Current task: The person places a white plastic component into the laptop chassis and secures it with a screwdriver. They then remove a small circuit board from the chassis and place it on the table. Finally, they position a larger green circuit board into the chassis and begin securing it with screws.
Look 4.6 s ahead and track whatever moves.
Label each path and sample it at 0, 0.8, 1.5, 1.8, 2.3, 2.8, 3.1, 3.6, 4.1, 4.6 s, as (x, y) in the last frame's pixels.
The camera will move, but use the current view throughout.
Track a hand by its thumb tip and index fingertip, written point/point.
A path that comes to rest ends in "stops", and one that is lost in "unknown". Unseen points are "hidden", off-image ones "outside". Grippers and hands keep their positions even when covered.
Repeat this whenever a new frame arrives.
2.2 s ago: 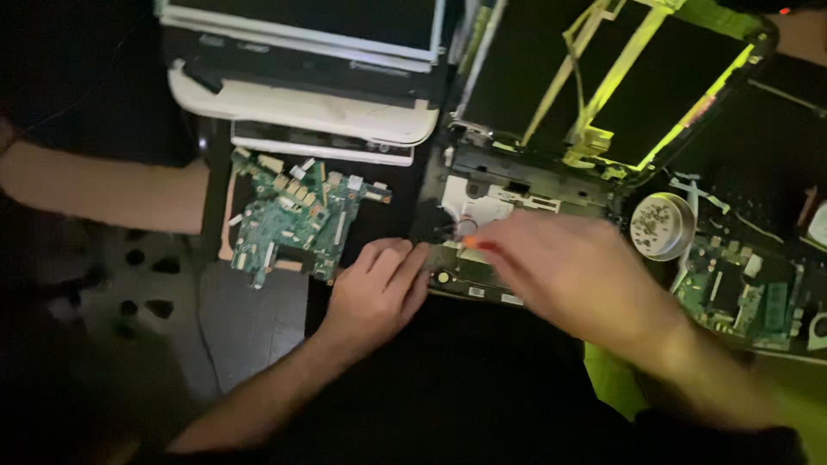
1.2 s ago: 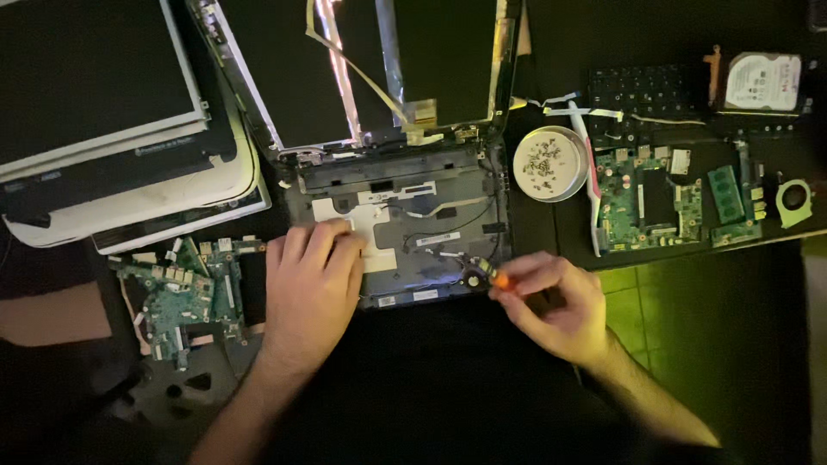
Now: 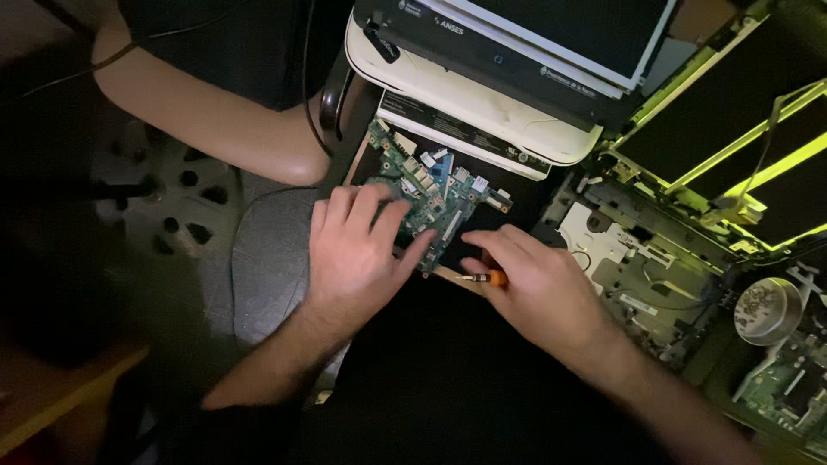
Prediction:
orange-handled screwdriver: (494, 278) (435, 309) (474, 352) (525, 361) (604, 413) (659, 441) (696, 432) (685, 403) (801, 446) (772, 430)
large green motherboard: (437, 217) (437, 217) (456, 238) (461, 265) (522, 306) (574, 326) (598, 328) (621, 297) (724, 336) (674, 344)
small L-shaped port board: (413, 168) (420, 166) (407, 170) (421, 194) (414, 177) stops
left hand: (429, 230)/(404, 204) (443, 220)/(423, 201) (437, 225)/(445, 191) (442, 228)/(443, 188) (434, 237)/(426, 209) (490, 277)/(496, 239) (527, 279)/(538, 276) (546, 328)/(547, 300) (581, 265)/(616, 268) (605, 266)/(608, 269)
right hand: (469, 267)/(464, 239) (428, 293)/(430, 273) (460, 315)/(457, 302) (497, 313)/(488, 292) (571, 368)/(593, 369) (620, 391)/(648, 403) (646, 377)/(690, 351) (601, 373)/(636, 340) (739, 391)/(771, 379) (695, 393)/(729, 377)

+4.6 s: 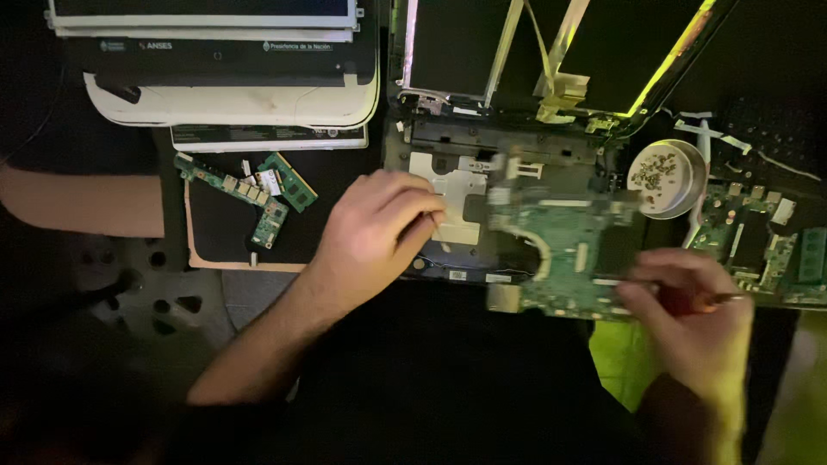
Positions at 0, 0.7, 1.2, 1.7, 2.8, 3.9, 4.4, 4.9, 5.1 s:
orange-handled screwdriver: (698, 302) (600, 220) (596, 201) (546, 225) (527, 231) (549, 204) (585, 199) (550, 271) (522, 277)
large green motherboard: (571, 252) (473, 211) (473, 190) (457, 205) (444, 183) (444, 181) (444, 179) (445, 203) (445, 203)
black round cooling fan: hidden (408, 211) (405, 206) (403, 201) hidden hidden hidden (408, 191) (408, 191)
left hand: (438, 208)/(438, 210) (413, 233)/(410, 231) (411, 229)/(409, 230) (404, 223)/(408, 217) (476, 269)/(467, 240) (478, 261)/(464, 243) (474, 259)/(479, 226) (420, 251)/(411, 225) (427, 252)/(425, 241)
right hand: (619, 291)/(643, 262) (531, 227)/(541, 196) (535, 205)/(546, 171) (502, 236)/(500, 212) (515, 240)/(516, 220) (514, 222)/(527, 203) (539, 209)/(550, 189) (522, 275)/(530, 260) (517, 270)/(514, 272)

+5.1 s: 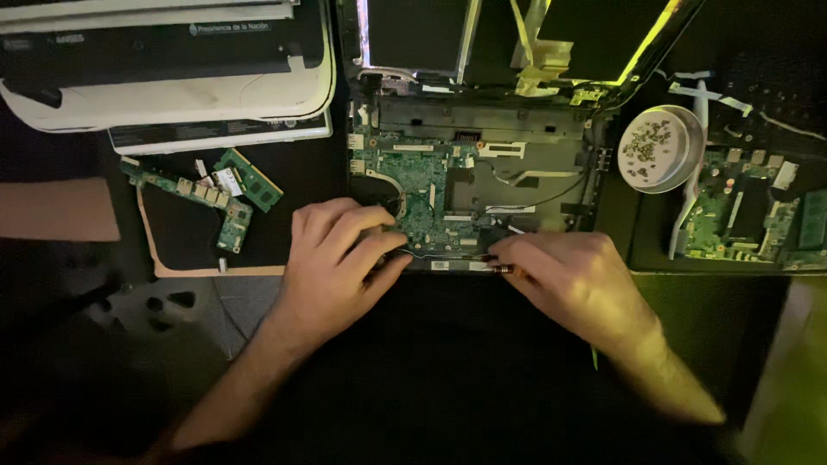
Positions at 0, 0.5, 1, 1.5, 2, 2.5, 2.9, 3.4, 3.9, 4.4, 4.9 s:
orange-handled screwdriver: (510, 269) (551, 255) (542, 235) (602, 238) (546, 308) (522, 297) (545, 293) (586, 285) (573, 273) (620, 266) (729, 264)
large green motherboard: (423, 196) (420, 193) (418, 181) (412, 175) (416, 173) (417, 172) (418, 173) (424, 193) stops
left hand: (408, 249)/(404, 239) (407, 251)/(408, 246) (474, 244)/(465, 238) (477, 243)/(477, 235) (479, 242)/(476, 230) (480, 246)/(480, 232) (482, 245)/(479, 234) (408, 226)/(391, 216) (410, 223)/(398, 187) (391, 241)/(366, 192) (428, 273)/(392, 206)
right hand: (505, 261)/(501, 264) (520, 259)/(529, 245) (509, 232)/(528, 226) (568, 247)/(614, 220) (516, 279)/(524, 280) (511, 314)/(493, 284) (513, 268)/(514, 273) (553, 282)/(567, 269) (556, 280)/(565, 255) (622, 279)/(625, 250) (702, 250)/(705, 238)

